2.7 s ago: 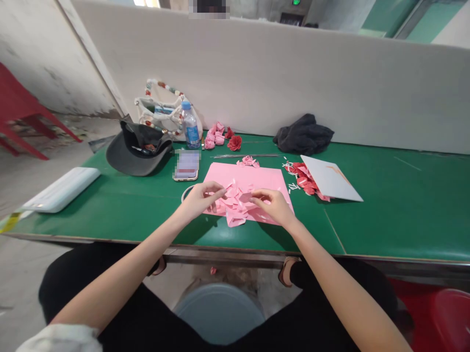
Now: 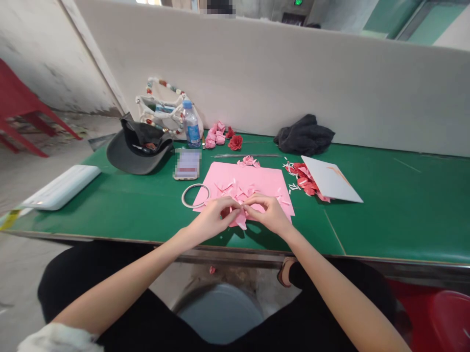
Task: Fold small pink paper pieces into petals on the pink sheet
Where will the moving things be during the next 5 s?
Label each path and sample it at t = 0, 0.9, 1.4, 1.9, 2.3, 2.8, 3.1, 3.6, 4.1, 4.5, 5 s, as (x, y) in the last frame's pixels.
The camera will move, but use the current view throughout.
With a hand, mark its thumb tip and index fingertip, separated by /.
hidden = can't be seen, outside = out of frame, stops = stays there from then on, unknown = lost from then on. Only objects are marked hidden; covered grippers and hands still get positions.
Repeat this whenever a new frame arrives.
folded pink paper piece: (241, 217) (242, 214) (242, 215) (241, 211) (238, 209) (232, 205) (234, 207) (239, 201) (237, 206) stops
left hand: (241, 211)/(245, 214) (241, 208)/(241, 212) (244, 211)/(242, 213) (241, 206)/(243, 208) (241, 200)/(236, 205) (238, 203)/(237, 203) (241, 206)/(243, 202) (242, 206)/(238, 194) (244, 209)/(241, 201) stops
right hand: (244, 209)/(240, 209) (265, 186)/(262, 188) (255, 196)/(254, 198) (252, 202)/(250, 203) (249, 208)/(246, 210) (308, 184)/(305, 185) (302, 179)/(303, 185) (245, 207)/(247, 198) (246, 205)/(243, 207) (245, 209)/(242, 212) (246, 210)/(242, 212)

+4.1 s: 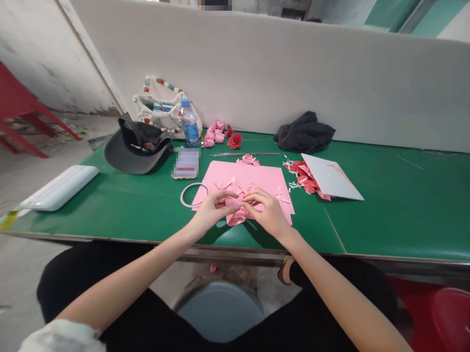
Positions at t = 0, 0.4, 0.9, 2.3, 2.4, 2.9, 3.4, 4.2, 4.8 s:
right hand: (243, 204)/(241, 206) (243, 208)/(240, 211) (244, 209)/(240, 210) (240, 208)/(239, 210) (241, 207)/(239, 210) (243, 209)/(238, 209) (245, 208)/(239, 211) (308, 179)/(306, 183) (313, 182)/(304, 181)

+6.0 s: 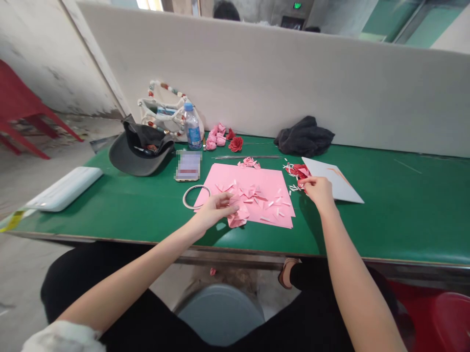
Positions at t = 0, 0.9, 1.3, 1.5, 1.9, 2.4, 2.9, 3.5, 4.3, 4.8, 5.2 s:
folded pink paper piece: (234, 200) (241, 206) (241, 210) (239, 212) (228, 201) (212, 198) hidden hidden hidden hidden hidden
left hand: (242, 208)/(239, 204) (242, 211)/(240, 206) (246, 217)/(243, 211) (247, 224)/(244, 208) (235, 209)/(235, 202) (221, 199)/(220, 194) (240, 206)/(239, 211) (244, 212)/(245, 212) stops
right hand: (308, 185)/(299, 184) (253, 211)/(248, 202) (244, 214)/(246, 211) (242, 217)/(245, 215) (242, 214)/(241, 212) (238, 221)/(236, 222) (245, 218)/(235, 217) (245, 207)/(242, 204) (245, 208)/(241, 207) (244, 210)/(240, 210) (244, 209)/(240, 211)

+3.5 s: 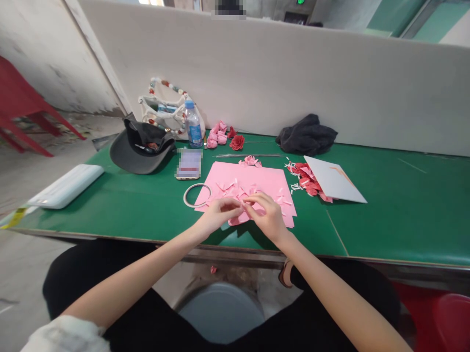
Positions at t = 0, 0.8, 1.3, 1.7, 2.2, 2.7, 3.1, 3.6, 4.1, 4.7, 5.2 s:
left hand: (245, 211)/(246, 211) (244, 208)/(243, 211) (244, 210)/(243, 212) (245, 210)/(244, 213) (246, 213)/(244, 216) (246, 214)/(243, 215) (244, 211)/(243, 208) (243, 206)/(242, 200) (243, 204)/(244, 203) (245, 207)/(242, 211) (247, 208)/(243, 205)
right hand: (246, 206)/(243, 203) (246, 207)/(242, 205) (245, 209)/(241, 209) (245, 208)/(241, 210) (247, 211)/(243, 212) (308, 178)/(305, 182) (307, 179)/(304, 179) (245, 206)/(247, 207) (249, 205)/(249, 204) (246, 205)/(244, 203) (250, 204)/(250, 192)

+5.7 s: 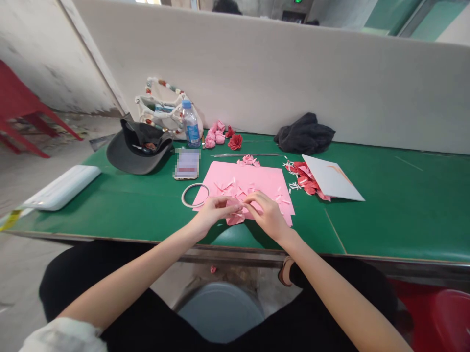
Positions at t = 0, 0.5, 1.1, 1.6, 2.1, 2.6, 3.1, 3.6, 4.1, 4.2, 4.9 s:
folded pink paper piece: (235, 206) (234, 208) (234, 209) (233, 206) (232, 203) (233, 207) (230, 209) (207, 190) (201, 200) (201, 200) hidden
folded pink paper piece: (281, 199) (281, 199) (281, 199) (281, 199) (281, 199) (281, 199) (281, 199) (281, 199) (281, 199) (281, 199) (256, 187)
left hand: (241, 207)/(243, 208) (241, 209)/(241, 213) (241, 211)/(239, 215) (240, 208)/(239, 212) (240, 206)/(240, 202) (237, 205)/(240, 205) (241, 212)/(239, 206) (217, 184)/(216, 188) (207, 200)/(208, 201) (208, 197)/(210, 197) (233, 200)/(235, 193)
right hand: (246, 205)/(242, 206) (244, 206)/(241, 210) (243, 208)/(241, 211) (243, 206)/(241, 209) (252, 193)/(250, 198) (244, 205)/(242, 208) (258, 192)/(257, 197) (310, 185)/(305, 183) (281, 190)/(278, 187) (280, 190)/(279, 190) (267, 183)/(267, 182)

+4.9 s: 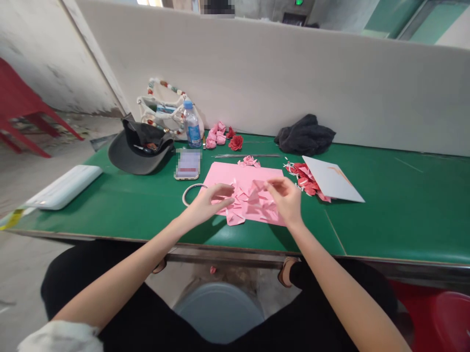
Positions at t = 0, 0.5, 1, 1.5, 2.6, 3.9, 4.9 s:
folded pink paper piece: (259, 188) (257, 190) (243, 213) (241, 218) (242, 217) (242, 216) (240, 214)
left hand: (235, 200)/(237, 193) (241, 209)/(240, 201) (242, 207)/(244, 209) (243, 210)/(245, 213) (244, 210)/(247, 213) (244, 209)/(246, 212) (241, 211)/(247, 210)
right hand: (269, 184)/(269, 183) (265, 186)/(265, 186) (246, 203)/(246, 203) (245, 207)/(242, 209) stops

